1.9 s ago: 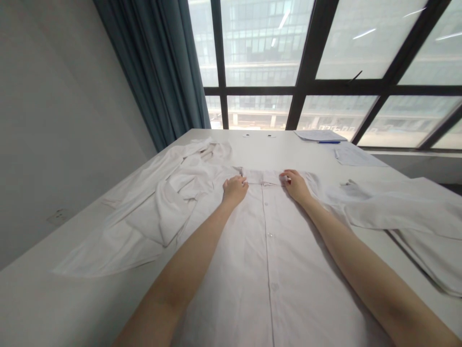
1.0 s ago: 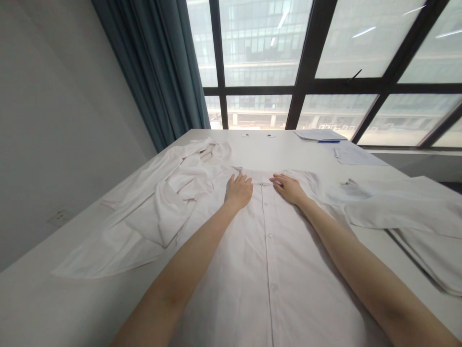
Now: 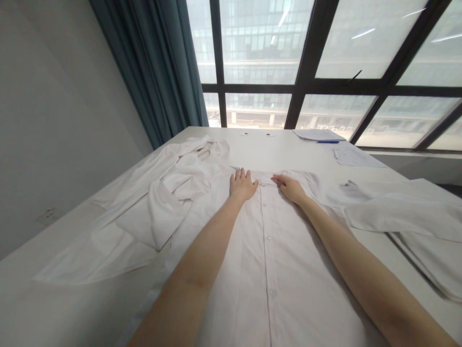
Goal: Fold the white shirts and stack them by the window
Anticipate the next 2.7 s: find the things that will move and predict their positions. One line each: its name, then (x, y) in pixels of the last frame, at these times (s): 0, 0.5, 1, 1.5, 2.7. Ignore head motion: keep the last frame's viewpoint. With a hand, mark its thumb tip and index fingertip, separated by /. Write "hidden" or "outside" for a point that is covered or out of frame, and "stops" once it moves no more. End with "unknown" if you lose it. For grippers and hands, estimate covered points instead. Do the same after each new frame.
right hand: (282, 185)/(271, 179) (283, 183)/(272, 175) (266, 181)/(261, 172) (279, 181)/(279, 173) (300, 197)/(297, 188)

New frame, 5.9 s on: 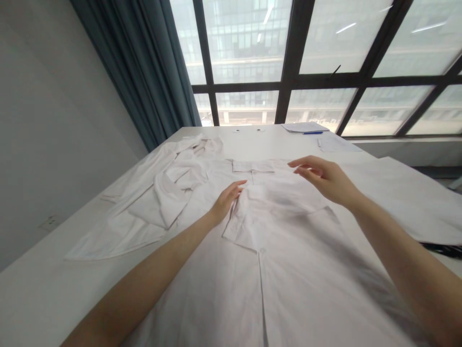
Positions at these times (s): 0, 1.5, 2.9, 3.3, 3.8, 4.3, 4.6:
left hand: (241, 187)/(247, 182) (204, 226)/(206, 211) (203, 224)/(202, 235) (205, 226)/(209, 224) (215, 247)/(222, 236) (208, 245)/(214, 254) (210, 248)/(219, 257)
right hand: (296, 169)/(288, 168) (311, 201)/(300, 178) (313, 186)/(312, 185) (310, 191)/(303, 183) (318, 185)/(312, 183) (319, 188)/(314, 189) (316, 185)/(313, 191)

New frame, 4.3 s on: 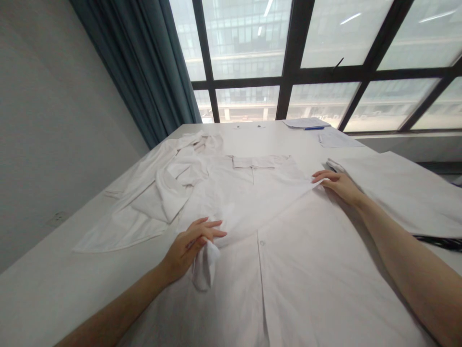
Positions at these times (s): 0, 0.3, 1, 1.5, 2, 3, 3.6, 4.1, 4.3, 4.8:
left hand: (208, 237)/(215, 246) (210, 240)/(219, 249) (203, 223)/(206, 227) (208, 238)/(210, 236) (201, 237)/(198, 247) (222, 267)/(238, 247) (206, 230)/(203, 235) (211, 234)/(207, 223) (206, 235)/(208, 228) (218, 279)/(220, 280)
right hand: (319, 183)/(314, 184) (316, 180)/(313, 185) (314, 180)/(311, 180) (315, 180)/(310, 180) (315, 181)/(310, 181) (280, 193)/(270, 189) (306, 183)/(299, 177) (313, 181)/(312, 178) (314, 180)/(312, 177) (317, 179)/(315, 175)

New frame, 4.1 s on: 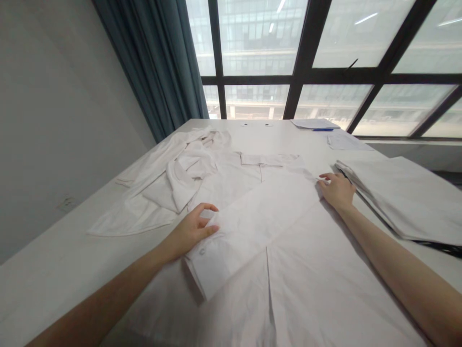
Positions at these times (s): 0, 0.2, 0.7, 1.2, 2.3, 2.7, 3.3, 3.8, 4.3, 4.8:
left hand: (221, 225)/(216, 215) (216, 225)/(218, 219) (226, 268)/(229, 269) (221, 262)/(226, 265) (230, 262)/(249, 245) (231, 265)/(251, 252) stops
right hand: (321, 181)/(320, 178) (322, 181)/(320, 178) (325, 180)/(323, 175) (325, 181)/(323, 175) (328, 178)/(324, 174) (291, 191)/(285, 183) (281, 184)/(278, 177) (290, 168)/(293, 163) (289, 167)/(290, 156) (281, 189)/(279, 177)

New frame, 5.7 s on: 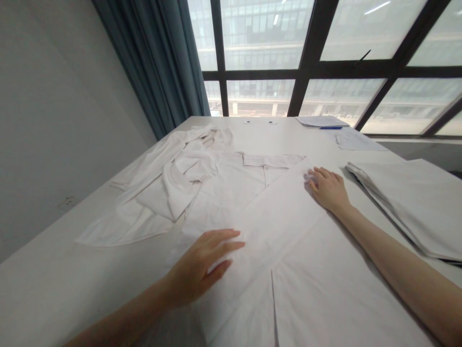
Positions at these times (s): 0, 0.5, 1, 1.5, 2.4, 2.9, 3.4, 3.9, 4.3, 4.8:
white button-up shirt: (271, 240) (271, 240) (271, 241) (270, 240) (270, 241) (270, 240) (271, 239) (269, 243) (269, 251) (270, 243)
left hand: (227, 258)/(243, 246) (215, 234)/(214, 231) (218, 240)/(215, 243) (238, 286)/(223, 282) (231, 284)/(255, 263) (230, 288)/(258, 265) (231, 292)/(258, 266) (185, 204)/(179, 188) (144, 154)/(154, 161) (217, 201)/(225, 193)
right hand: (310, 180)/(307, 174) (309, 183)/(303, 177) (308, 183)/(302, 179) (310, 178)/(306, 177) (309, 182)/(301, 177) (287, 189)/(286, 177) (297, 168)/(301, 163) (297, 202)/(290, 190) (311, 219)/(300, 207) (287, 233)/(280, 208)

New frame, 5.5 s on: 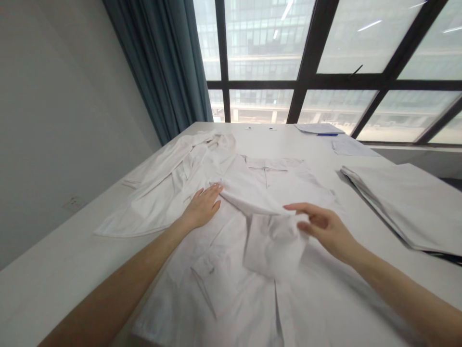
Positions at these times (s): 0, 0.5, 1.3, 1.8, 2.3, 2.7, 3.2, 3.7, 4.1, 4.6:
left hand: (218, 201)/(223, 189) (218, 201)/(222, 189) (218, 201)/(223, 190) (215, 179)/(217, 176) (223, 171)/(220, 172) (231, 171)/(233, 169) (238, 164)/(244, 163) (234, 159)/(236, 157) (232, 154)/(232, 152) (230, 164)/(226, 164)
right hand: (295, 222)/(283, 208) (323, 240)/(319, 243) (321, 301)/(313, 289) (308, 279)/(312, 279) (305, 275)/(304, 285) (318, 246)/(319, 249) (327, 266)/(314, 243) (331, 275)/(316, 257) (328, 271)/(315, 261) (325, 262)/(315, 252)

